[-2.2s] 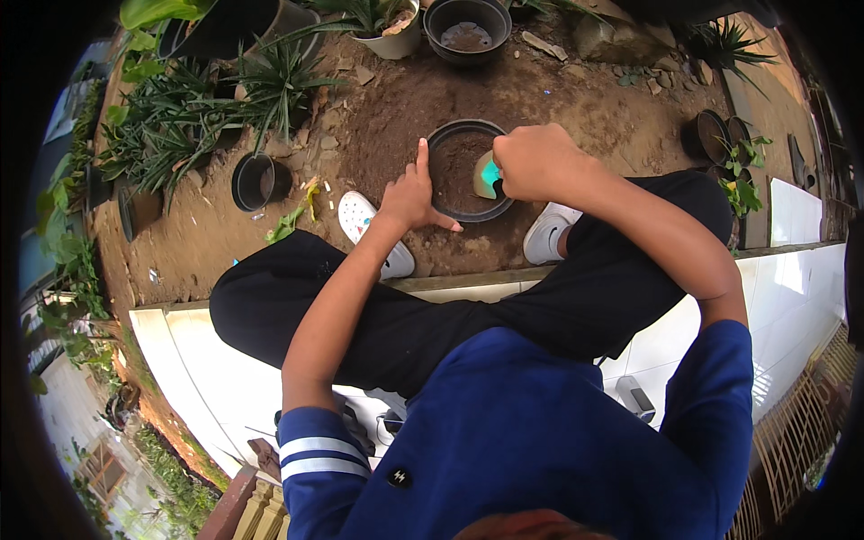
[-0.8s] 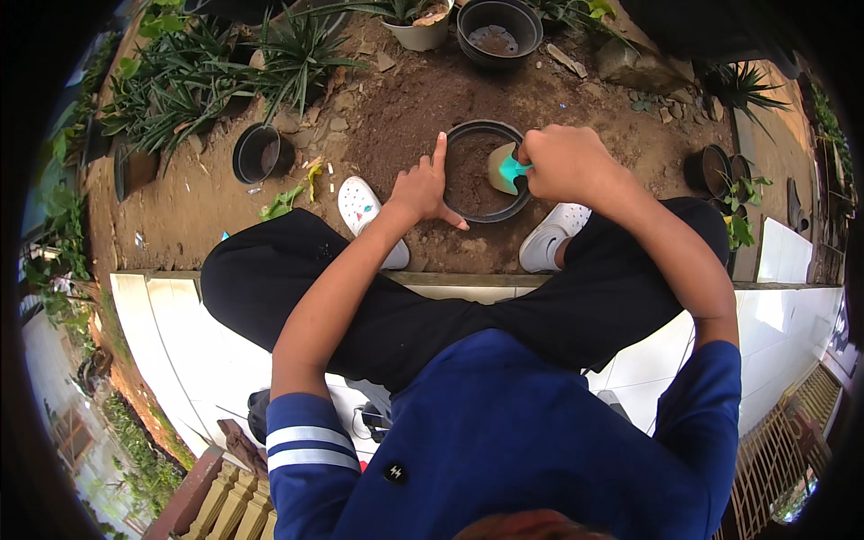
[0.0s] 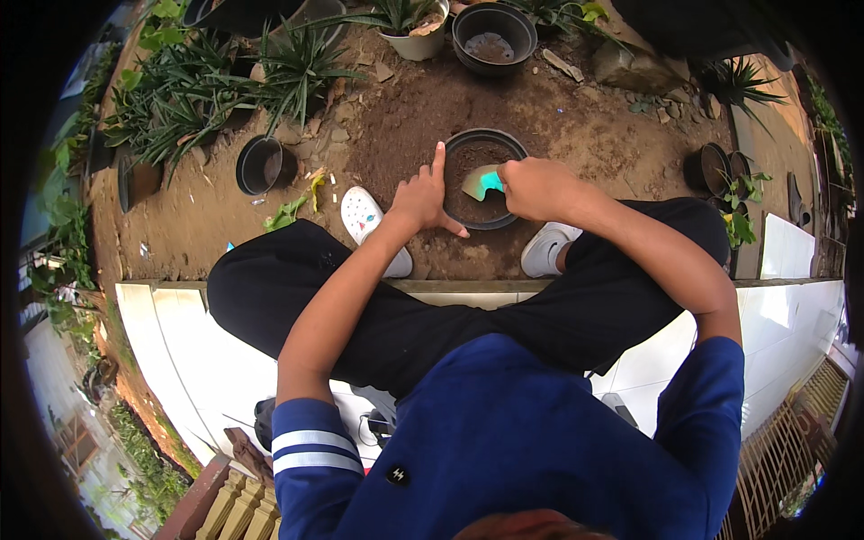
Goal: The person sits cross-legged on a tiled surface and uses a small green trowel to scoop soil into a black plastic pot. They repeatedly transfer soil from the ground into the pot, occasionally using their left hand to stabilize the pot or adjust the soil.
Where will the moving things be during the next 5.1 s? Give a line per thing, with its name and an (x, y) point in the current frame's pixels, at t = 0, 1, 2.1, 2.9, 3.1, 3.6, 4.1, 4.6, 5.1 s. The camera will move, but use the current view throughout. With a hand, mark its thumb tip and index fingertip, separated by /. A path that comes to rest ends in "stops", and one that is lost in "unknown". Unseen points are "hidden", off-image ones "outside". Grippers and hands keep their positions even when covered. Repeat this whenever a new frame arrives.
small green trowel: (487, 181) (493, 176) (507, 166) (505, 197) (504, 173) (505, 195) (500, 183) (500, 161) (511, 171)
right hand: (518, 196)/(518, 188) (529, 190)/(526, 182) (540, 177)/(540, 177) (529, 195)/(529, 191) (530, 183)/(529, 175) (529, 197)/(525, 184) (527, 192)/(532, 183) (538, 169)/(537, 162) (547, 172)/(545, 175)

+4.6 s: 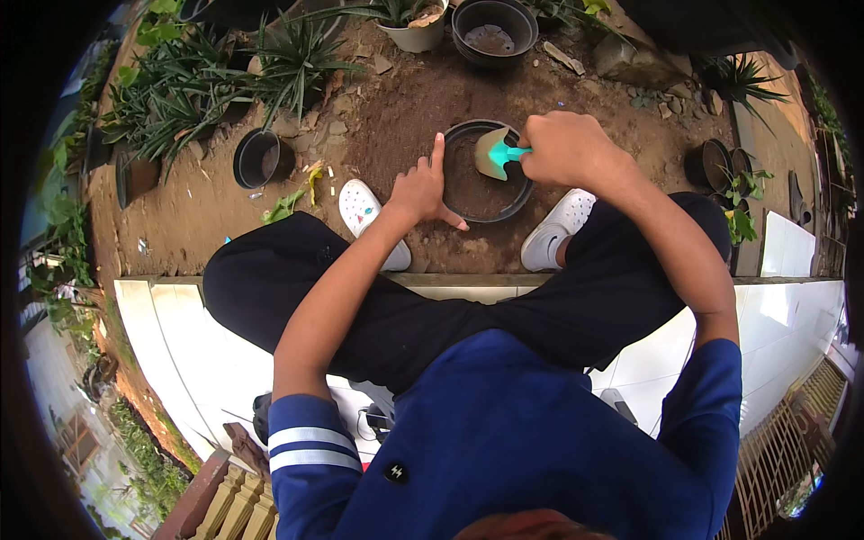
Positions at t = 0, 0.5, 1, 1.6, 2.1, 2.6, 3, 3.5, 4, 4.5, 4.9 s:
small green trowel: (499, 154) (511, 164) (513, 161) (500, 172) (495, 159) (508, 158) (506, 164) (492, 179) (483, 178) (491, 178) (496, 166)
right hand: (538, 162)/(538, 154) (548, 165)/(545, 168) (537, 164)/(542, 154) (528, 172)/(529, 161) (531, 162)/(524, 150) (536, 165)/(523, 153) (528, 178)/(519, 165) (525, 181)/(511, 169) (518, 187)/(518, 180) (520, 185)/(515, 174) (538, 166)/(523, 159)

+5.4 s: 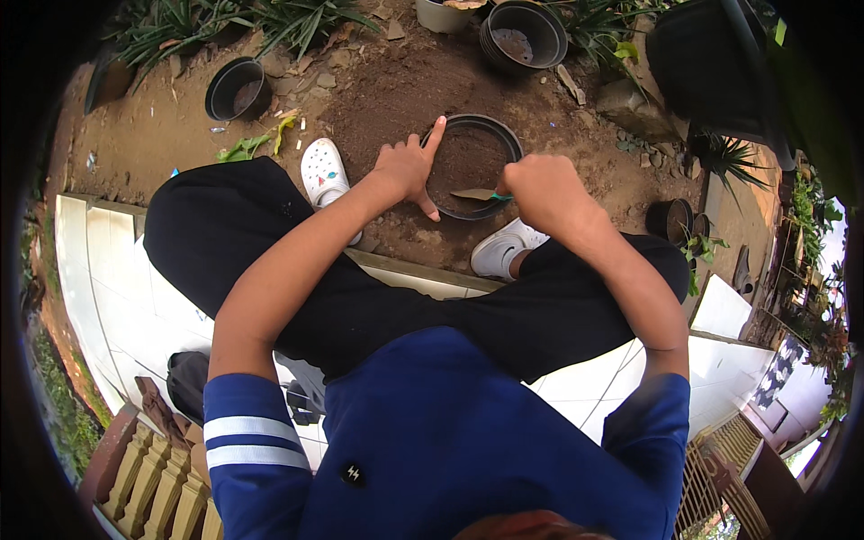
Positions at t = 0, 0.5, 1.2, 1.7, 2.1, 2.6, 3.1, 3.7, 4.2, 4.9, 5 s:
small green trowel: (491, 196) (489, 186) (471, 168) (472, 182) (467, 181) (469, 193) (487, 193) (490, 190) (508, 165) (497, 168) (496, 169)
right hand: (520, 191)/(517, 191) (521, 188)/(509, 175) (498, 188)/(500, 185) (491, 194)/(495, 183) (483, 190)/(483, 183) (491, 202)/(489, 189) (511, 199)/(508, 187) (512, 189)/(513, 185) (534, 168)/(534, 163) (518, 184)/(516, 175) (516, 187)/(514, 178)

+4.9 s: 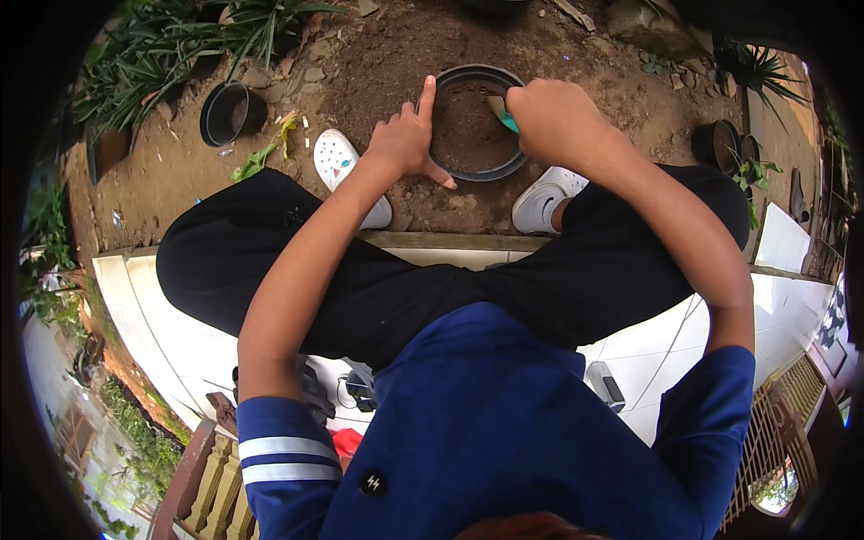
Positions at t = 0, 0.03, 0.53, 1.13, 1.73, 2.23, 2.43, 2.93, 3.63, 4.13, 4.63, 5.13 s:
small green trowel: (505, 116) (503, 118) (494, 129) (485, 142) (501, 126) (492, 126) (479, 114) (487, 111) (475, 140) (491, 156) (504, 151) (486, 142)
right hand: (533, 129)/(529, 119) (531, 134)/(528, 124) (534, 126)/(529, 117) (527, 159)/(521, 149) (534, 145)/(539, 140) (524, 143)/(527, 138) (519, 137)/(521, 132) (527, 135)/(526, 132) (514, 155)/(510, 147) (526, 157)/(526, 155) (537, 148)/(534, 143) (529, 167)/(519, 157)

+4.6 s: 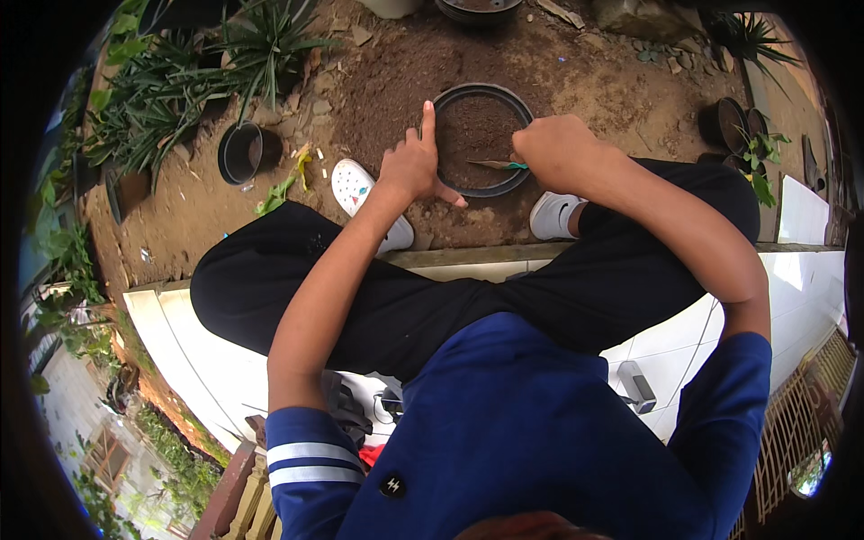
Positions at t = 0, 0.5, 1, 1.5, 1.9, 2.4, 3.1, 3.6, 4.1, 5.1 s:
small green trowel: (508, 165) (489, 159) (486, 167) (499, 156) (512, 151) (503, 165) (505, 175) (547, 122) (656, 105) (508, 154)
right hand: (539, 158)/(536, 154) (532, 178)/(523, 169) (523, 201)/(517, 188) (536, 173)/(535, 164) (546, 161)/(547, 150) (549, 171)/(546, 168) (546, 203)/(549, 196) (594, 136)/(582, 115) (694, 127)/(682, 108) (560, 161)/(531, 144)

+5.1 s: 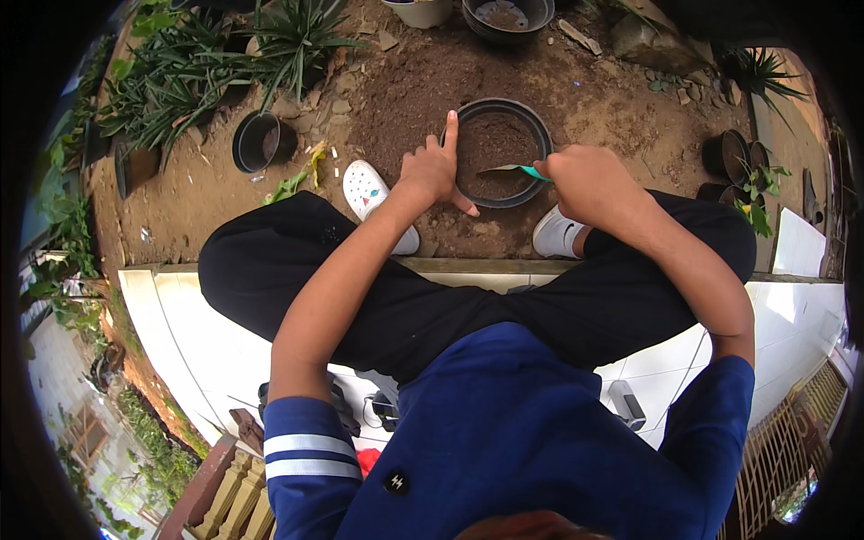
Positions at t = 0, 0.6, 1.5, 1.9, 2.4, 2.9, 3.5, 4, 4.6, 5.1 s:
small green trowel: (522, 169) (524, 130) (519, 121) (517, 124) (512, 139) (502, 149) (522, 148) (517, 157) (516, 160) (513, 164)
right hand: (572, 179)/(545, 162) (564, 155)/(561, 145) (563, 145)/(560, 135) (560, 151)/(553, 139) (556, 166)/(547, 157) (549, 166)/(530, 157) (561, 156)/(557, 153) (555, 162)/(548, 160) (548, 171)/(541, 164) (547, 173)/(542, 166)

